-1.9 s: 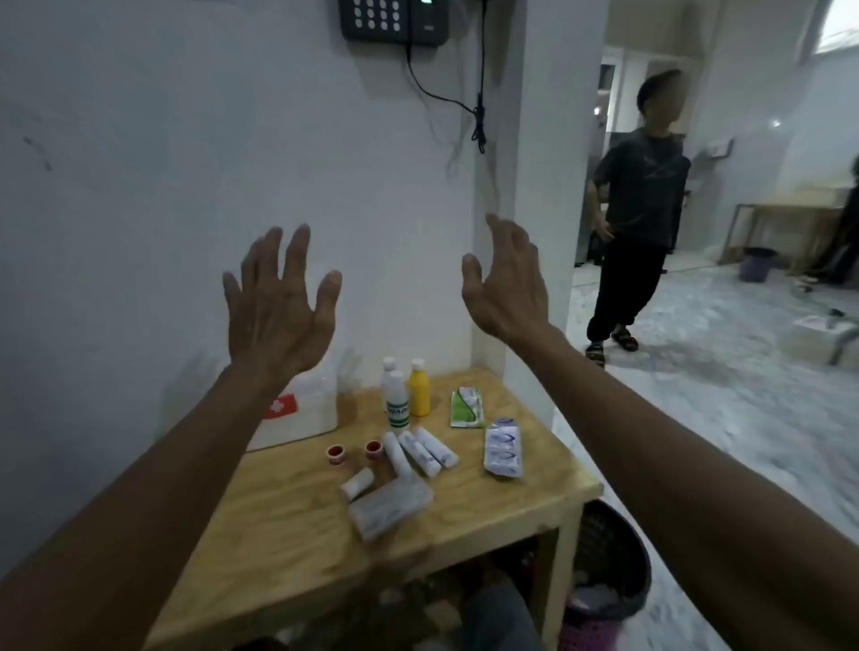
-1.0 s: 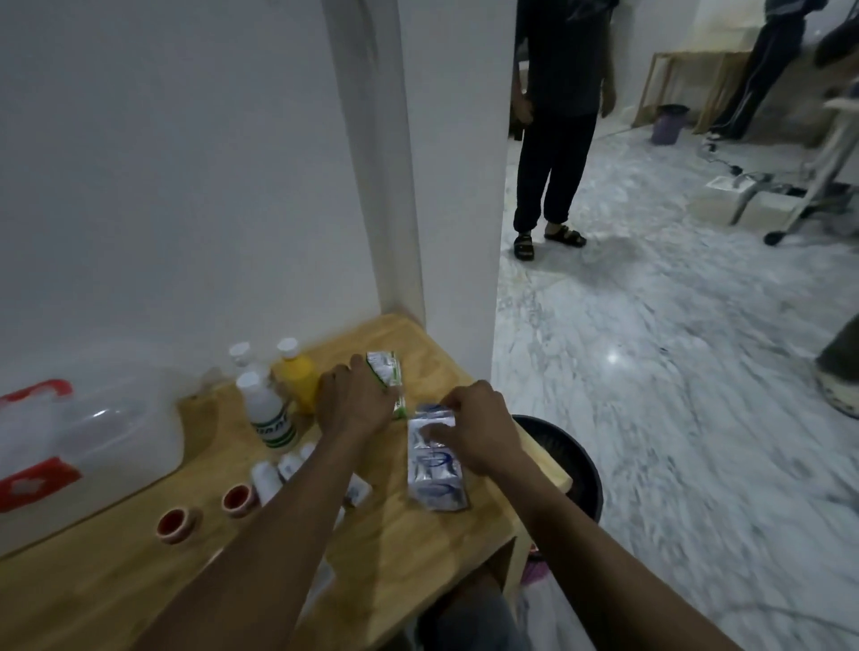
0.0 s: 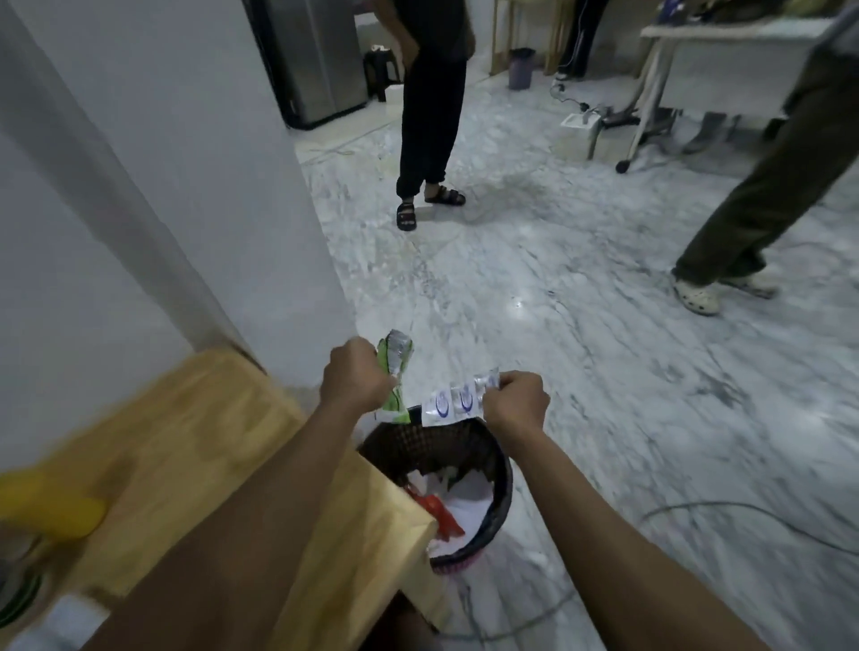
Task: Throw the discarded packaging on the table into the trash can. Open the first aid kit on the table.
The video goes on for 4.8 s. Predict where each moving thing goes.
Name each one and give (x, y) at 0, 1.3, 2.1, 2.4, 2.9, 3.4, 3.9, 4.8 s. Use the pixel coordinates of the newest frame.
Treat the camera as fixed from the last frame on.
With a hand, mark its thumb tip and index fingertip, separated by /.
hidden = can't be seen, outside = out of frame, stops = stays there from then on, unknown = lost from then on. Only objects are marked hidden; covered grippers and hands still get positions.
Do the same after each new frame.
green and white packet: (393, 373) (452, 591) hidden hidden hidden hidden hidden hidden
left hand: (395, 381)/(378, 381) (295, 348)/(250, 316) unknown
right hand: (498, 399)/(487, 402) (366, 357)/(383, 334) outside outside outside outside outside outside

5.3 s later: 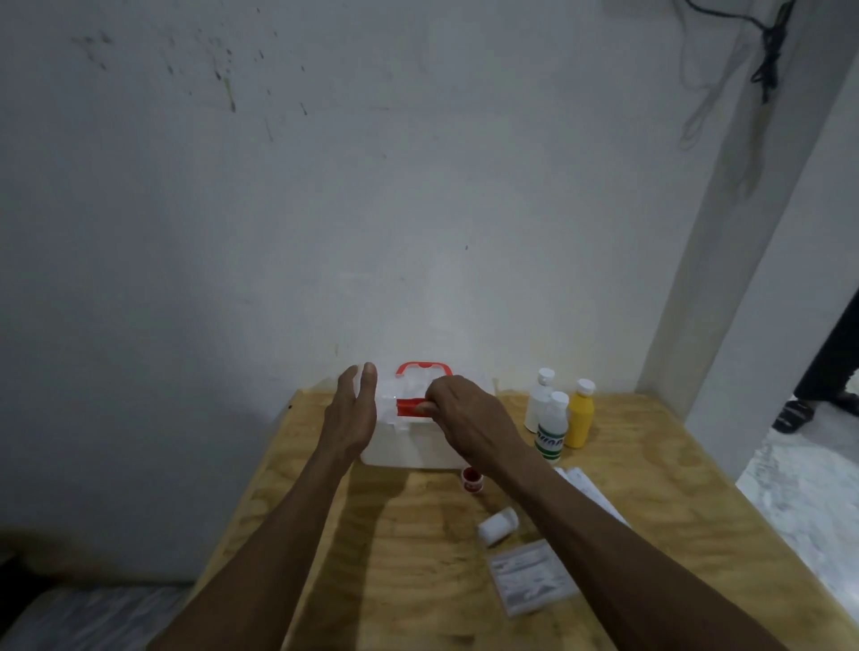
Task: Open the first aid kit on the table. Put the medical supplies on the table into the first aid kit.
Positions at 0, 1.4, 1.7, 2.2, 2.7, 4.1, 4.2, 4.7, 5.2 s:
translucent first aid kit with red latch: (420, 415) (432, 395) stops
clear box of cotton swabs: (533, 576) (533, 576) (533, 576) (533, 576) (544, 578) (456, 418) (452, 421) (452, 420) (447, 424)
left hand: (370, 368)/(357, 364) (411, 386)/(374, 365) (411, 386)/(374, 366) (410, 385)/(375, 370) (408, 384)/(375, 372) (403, 384)/(383, 373) stops
right hand: (419, 403)/(433, 404) (432, 260)/(442, 259) (439, 263)/(443, 257) (458, 276)/(465, 258) (523, 562)/(509, 516) (442, 414)/(456, 388) (440, 424)/(453, 393) (449, 383)/(458, 390) (432, 360)/(439, 392)

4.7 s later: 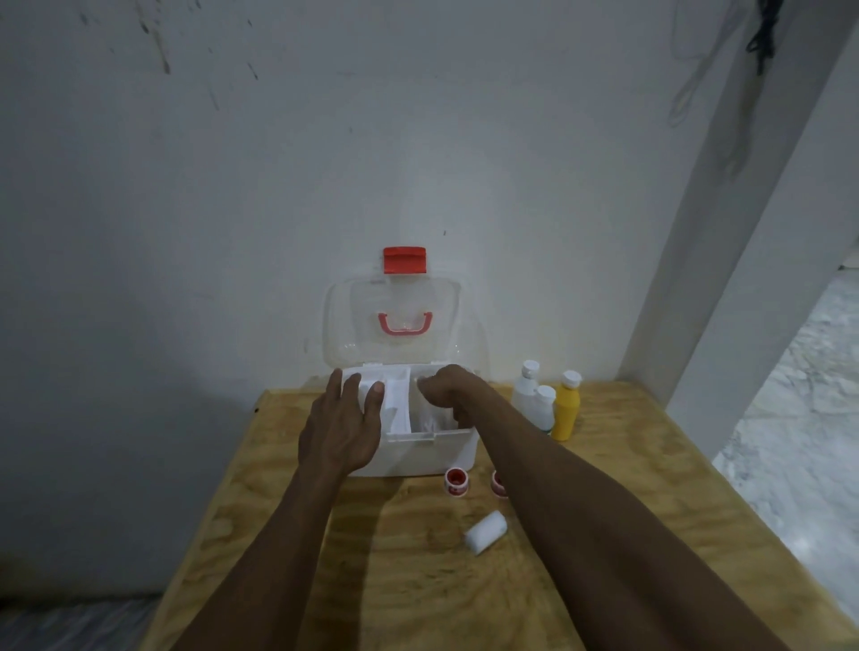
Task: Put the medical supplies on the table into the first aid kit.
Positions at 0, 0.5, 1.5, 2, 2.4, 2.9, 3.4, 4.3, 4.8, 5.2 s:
red and white tape roll: (456, 481) (456, 481) (456, 481) (456, 481) (460, 479) (433, 459) (350, 386) (351, 388) stops
red and white tape roll: (498, 483) (498, 483) (498, 483) (498, 483) (501, 480) (485, 450) (376, 367) (370, 382) stops
left hand: (375, 386)/(356, 373) (376, 388)/(358, 374) (375, 387)/(357, 375) (436, 441)/(426, 434) (469, 485)/(467, 480) (441, 471)/(438, 463) (355, 381)/(347, 376) (355, 377)/(346, 368) (495, 485)/(481, 459) (505, 519)/(495, 536)
right hand: (427, 381)/(437, 387) (409, 357)/(417, 389) (420, 354)/(428, 377) (511, 446)/(508, 440) (500, 479)/(501, 476) (480, 452)/(481, 448) (369, 368)/(373, 363) (394, 361)/(392, 349) (536, 448)/(532, 437) (520, 489)/(522, 477)

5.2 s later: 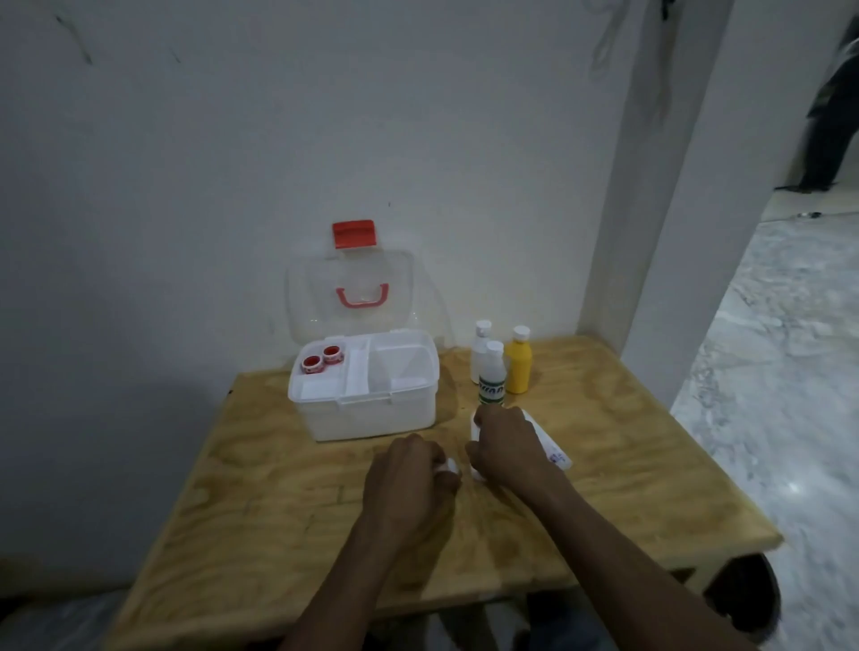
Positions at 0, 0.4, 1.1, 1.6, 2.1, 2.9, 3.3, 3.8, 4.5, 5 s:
short white gauze roll: (446, 467) (412, 450) (320, 373) (325, 376) (322, 380) (318, 386) stops
long wrapped bandage roll: (478, 444) (463, 452) (349, 367) (351, 373) (354, 371) stops
long wrapped bandage roll: (519, 457) (519, 457) (519, 457) (519, 457) (519, 457) (529, 450) (516, 443) (465, 392) (375, 357) (377, 376)
long wrapped bandage roll: (549, 444) (549, 444) (549, 444) (549, 444) (548, 446) (547, 447) (534, 441) (489, 389) (398, 357) (395, 374)
left hand: (457, 462)/(448, 478) (426, 451)/(418, 443) (328, 368)/(314, 353) (327, 362)/(313, 366) (360, 348)/(347, 349) (539, 437)/(517, 424) (524, 431)/(507, 402) (467, 376)/(457, 341) (382, 355)/(383, 327) (375, 373)/(387, 360)
right hand: (474, 436)/(477, 426) (455, 446)/(460, 413) (350, 359)/(355, 345) (352, 366)/(354, 352) (416, 353)/(412, 337) (535, 438)/(533, 404) (532, 437)/(520, 402) (481, 377)/(473, 339) (400, 349)/(400, 335) (402, 378)/(392, 365)

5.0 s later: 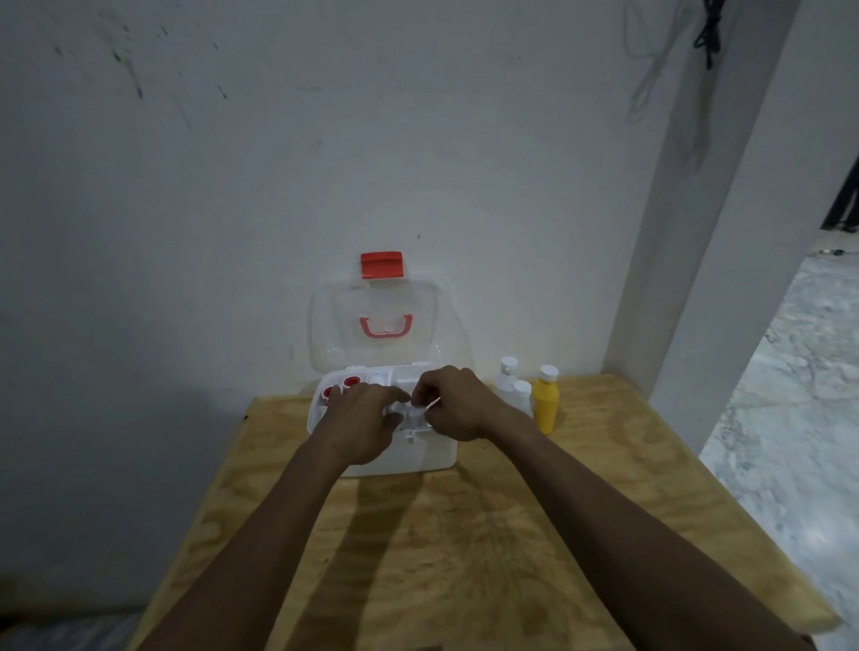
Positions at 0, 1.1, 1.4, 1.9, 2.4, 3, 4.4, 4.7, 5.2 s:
white bottle with green label: (521, 399) (521, 399) (521, 399) (525, 419) (528, 423) (444, 347) (407, 392) stops
yellow bottle with white cap: (545, 401) (545, 401) (545, 401) (545, 401) (553, 410) (504, 347) (440, 408) stops
plain white bottle: (506, 376) (506, 376) (506, 376) (506, 376) (506, 376) (506, 376) (506, 376) (505, 383) (504, 396)
left hand: (398, 410)/(409, 396) (395, 406)/(406, 383) (432, 383)/(429, 353) (536, 403)/(524, 365) (532, 413)/(535, 393) (442, 322)/(437, 304) (412, 387)/(409, 365) (405, 371)/(394, 349) (369, 390)/(345, 371)
right hand: (426, 416)/(415, 402) (435, 416)/(417, 384) (482, 370)/(466, 349) (552, 391)/(546, 355) (559, 393)/(558, 377) (518, 317)/(514, 299) (439, 394)/(431, 374) (466, 367)/(455, 343) (500, 377)/(501, 354)

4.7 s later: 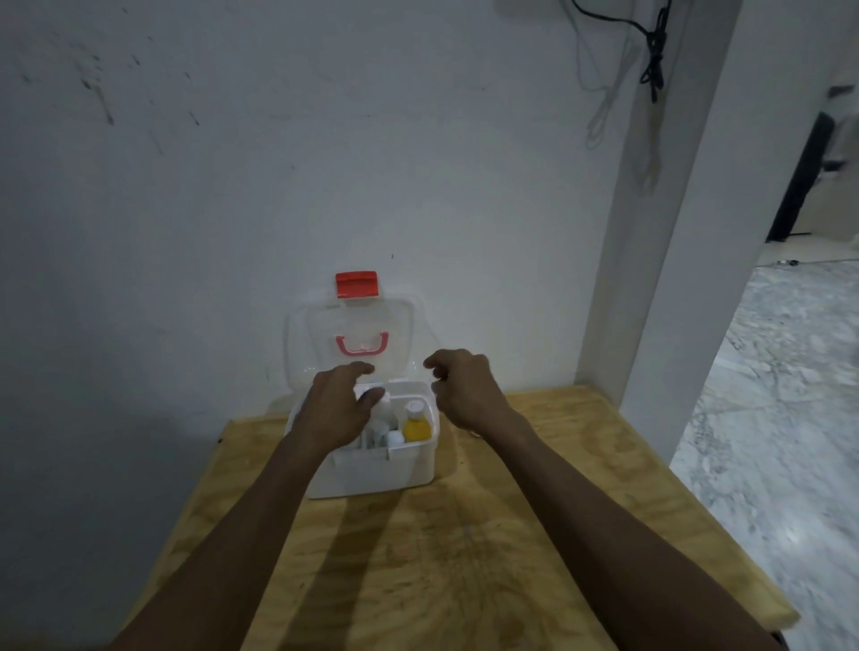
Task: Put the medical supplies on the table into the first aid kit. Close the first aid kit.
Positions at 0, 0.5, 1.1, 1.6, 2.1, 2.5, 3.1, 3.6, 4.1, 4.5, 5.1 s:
translucent first aid kit with red latch: (360, 409) (360, 409) (360, 409) (360, 409) (360, 409) (360, 409) (362, 409) (361, 434) stops
plain white bottle: (484, 399) (479, 410) (418, 346) (402, 395) (403, 396) (402, 395) (402, 395) hidden hidden hidden hidden
left hand: (380, 388)/(369, 366) (344, 408)/(321, 390) (344, 412)/(320, 394) (344, 414)/(325, 395) (342, 413)/(327, 397) (341, 412)/(329, 397) (338, 409)/(314, 392) (303, 389)/(309, 373) (341, 435)/(329, 398) (353, 460)/(328, 405) (345, 442)/(329, 400)
right hand: (440, 382)/(429, 359) (475, 391)/(476, 368) (423, 320)/(419, 303) (394, 402)/(394, 377) (395, 402)/(398, 375) (376, 308)/(384, 278) (364, 290)/(368, 286) (376, 407)/(375, 395) (370, 450)/(380, 397) (368, 443)/(387, 396) (370, 438)/(389, 394)

